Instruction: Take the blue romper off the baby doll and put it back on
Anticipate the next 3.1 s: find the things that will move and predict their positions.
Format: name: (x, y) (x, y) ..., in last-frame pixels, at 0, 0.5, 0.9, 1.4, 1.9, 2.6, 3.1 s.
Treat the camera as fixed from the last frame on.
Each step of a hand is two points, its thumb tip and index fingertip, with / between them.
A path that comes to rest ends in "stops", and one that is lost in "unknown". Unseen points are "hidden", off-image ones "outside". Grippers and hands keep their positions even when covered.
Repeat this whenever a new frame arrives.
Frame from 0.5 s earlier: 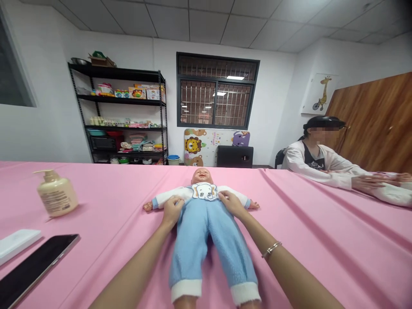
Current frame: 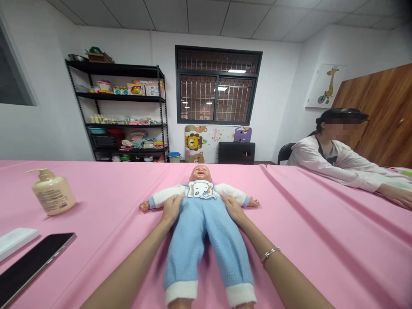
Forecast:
baby doll in blue romper: (203, 218) (207, 227) stops
left hand: (181, 195)/(184, 200) (187, 204)/(185, 209) (190, 194)/(196, 195) (182, 192)/(183, 194) (187, 189)/(188, 190) (188, 193)/(193, 193) (189, 210)/(195, 194)
right hand: (221, 194)/(217, 197) (226, 197)/(228, 204) (223, 200)/(221, 194) (224, 198)/(223, 193) (223, 198)/(224, 195) (226, 199)/(227, 196) (226, 199)/(227, 195)

